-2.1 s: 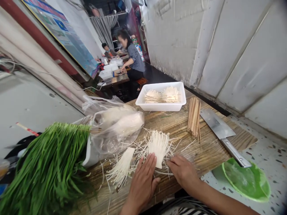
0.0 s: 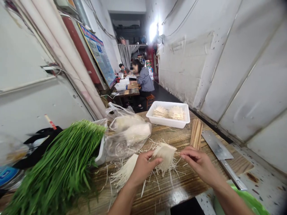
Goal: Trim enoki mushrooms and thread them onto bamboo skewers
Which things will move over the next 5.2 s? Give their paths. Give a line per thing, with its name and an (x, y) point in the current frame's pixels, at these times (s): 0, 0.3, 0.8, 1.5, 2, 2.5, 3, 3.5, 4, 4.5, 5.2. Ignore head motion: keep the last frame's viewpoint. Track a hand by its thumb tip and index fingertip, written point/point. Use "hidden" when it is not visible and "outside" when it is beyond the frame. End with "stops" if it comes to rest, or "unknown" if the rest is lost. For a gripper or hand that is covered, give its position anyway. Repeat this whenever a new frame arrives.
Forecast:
enoki mushrooms on bamboo skewer: (165, 156) (163, 160) (163, 150) (165, 148) (165, 151) stops
enoki mushroom cluster: (125, 171) (125, 171) (125, 171) (125, 171) (129, 171) (127, 173) (127, 173) (128, 173) (128, 173) (130, 171) (135, 174)
small enoki mushroom tuft: hidden hidden hidden hidden hidden hidden hidden hidden hidden (127, 160) (134, 155)
left hand: (163, 159)/(162, 153) (163, 159)/(164, 154) (152, 153)/(150, 145) (123, 169)/(124, 165) (133, 155)/(133, 158) (134, 156)/(134, 156) (132, 156)/(133, 156) (130, 158)/(130, 157) (131, 157)/(131, 156) (128, 155)/(128, 153) (133, 147)/(134, 145)
right hand: (181, 155)/(178, 159) (180, 153)/(176, 156) (181, 149)/(177, 152) (160, 163)/(159, 167) (136, 156)/(139, 156) (135, 157)/(135, 158) (134, 158)/(133, 160) (131, 158)/(130, 159) (133, 157)/(130, 157) (134, 155)/(135, 157) (136, 160)/(133, 158)

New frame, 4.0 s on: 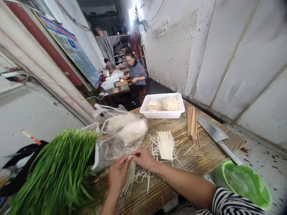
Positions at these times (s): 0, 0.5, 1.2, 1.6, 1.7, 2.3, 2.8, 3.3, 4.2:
enoki mushrooms on bamboo skewer: (165, 145) (165, 145) (165, 145) (166, 142) (166, 146) (165, 142) (168, 140) (166, 152) (166, 156)
enoki mushroom cluster: (130, 174) (132, 172) (132, 182) (132, 182) (132, 182) (132, 182) hidden hidden hidden
small enoki mushroom tuft: hidden (127, 160) (132, 156) (142, 161) (139, 164) (142, 168) (144, 159) (142, 160) (142, 162)
left hand: (131, 157)/(131, 156) (128, 156)/(128, 154) (129, 148)/(130, 145) (138, 151)/(138, 149) (135, 153)/(135, 150) (140, 155)/(140, 151) (142, 149)/(143, 146) (138, 149)/(140, 146) (138, 151)/(139, 148)
right hand: (133, 157)/(130, 157) (134, 154)/(135, 156) (135, 160)/(132, 159) (164, 156)/(160, 152) (177, 155)/(174, 154) (181, 150)/(178, 151) (188, 136)/(180, 135) (187, 146)/(178, 147) (187, 148)/(178, 148)

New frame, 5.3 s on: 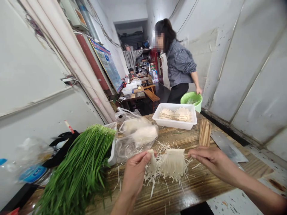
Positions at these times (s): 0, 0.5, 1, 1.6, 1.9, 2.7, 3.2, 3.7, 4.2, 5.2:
enoki mushrooms on bamboo skewer: (174, 163) (175, 164) (169, 166) (165, 148) (165, 142) (153, 154) (165, 159) (157, 158) (151, 163) (179, 134)
enoki mushroom cluster: (140, 180) (140, 180) (140, 180) (140, 180) (140, 180) (140, 180) (140, 180) (140, 180) (140, 180) (139, 172)
small enoki mushroom tuft: (152, 162) (154, 164) (158, 164) hidden hidden hidden hidden hidden hidden hidden
left hand: (151, 153)/(153, 151) (153, 155)/(154, 151) (157, 155)/(158, 152) (158, 155)/(160, 148) (150, 152)/(148, 146) (140, 145)/(150, 136) (153, 142)/(152, 138) (152, 148)/(151, 145) (142, 153)/(141, 150) (144, 158)/(144, 160)
right hand: (193, 157)/(187, 158) (193, 158)/(186, 157) (185, 155)/(179, 157) (179, 140)/(178, 143) (178, 142)/(176, 145) (155, 183)/(149, 183) (177, 157)/(173, 160) (172, 155)/(169, 160) (168, 158)/(166, 163) (192, 138)/(188, 141)

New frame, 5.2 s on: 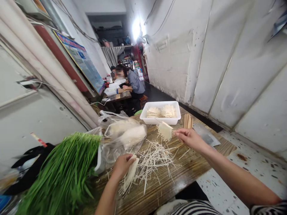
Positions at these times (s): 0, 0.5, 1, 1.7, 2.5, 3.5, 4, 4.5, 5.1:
enoki mushrooms on bamboo skewer: (165, 131) (161, 151) (163, 152) (162, 152) (162, 152) (162, 152) (162, 148) (167, 144) (156, 129)
left hand: (135, 158)/(135, 160) (151, 167)/(151, 153) (163, 180)/(162, 161) (163, 181)/(164, 163) (160, 178)/(160, 162) (160, 179)/(162, 164) (154, 167)/(157, 156) (160, 142)/(165, 141) (166, 147)/(167, 148)
right hand: (176, 133)/(174, 136) (170, 168)/(168, 170) (171, 172)/(167, 168) (171, 172)/(166, 167) (169, 173)/(163, 166) (171, 172)/(167, 168) (173, 162)/(168, 158) (175, 145)/(174, 149) (160, 140)/(159, 142)

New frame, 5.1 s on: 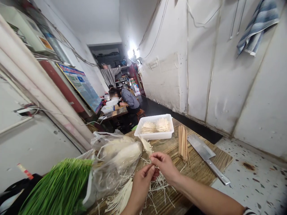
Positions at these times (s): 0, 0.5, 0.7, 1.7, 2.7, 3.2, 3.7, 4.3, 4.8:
enoki mushrooms on bamboo skewer: (146, 146) (152, 147) (155, 146) (163, 172) (159, 173) (129, 158) (140, 156) (146, 139) (159, 120)
left hand: (157, 166)/(160, 167) (145, 167)/(147, 163) (149, 172)/(150, 165) (166, 182)/(168, 165) (159, 171)/(158, 155) (143, 174)/(143, 169) (128, 162)/(124, 172) (133, 135)/(132, 139) (152, 116)/(151, 117)
right hand: (150, 158)/(150, 160) (143, 165)/(142, 164) (147, 167)/(147, 166) (175, 176)/(169, 168) (176, 173)/(172, 175) (145, 178)/(144, 183) (149, 144)/(143, 138) (150, 125)/(148, 127) (161, 112)/(163, 112)

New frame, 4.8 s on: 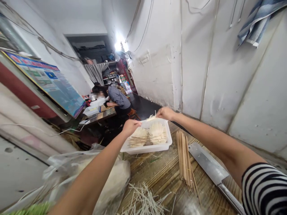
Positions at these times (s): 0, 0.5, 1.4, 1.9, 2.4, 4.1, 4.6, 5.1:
enoki mushrooms on bamboo skewer: (152, 126) (156, 130) (154, 133) stops
pile of loose enoki strands: (144, 202) (144, 202) (144, 202) (145, 206) (138, 206) outside outside outside
right hand: (155, 118)/(156, 117) (169, 142)/(167, 141) outside outside outside outside (167, 209)/(148, 204) (137, 204)/(138, 202)

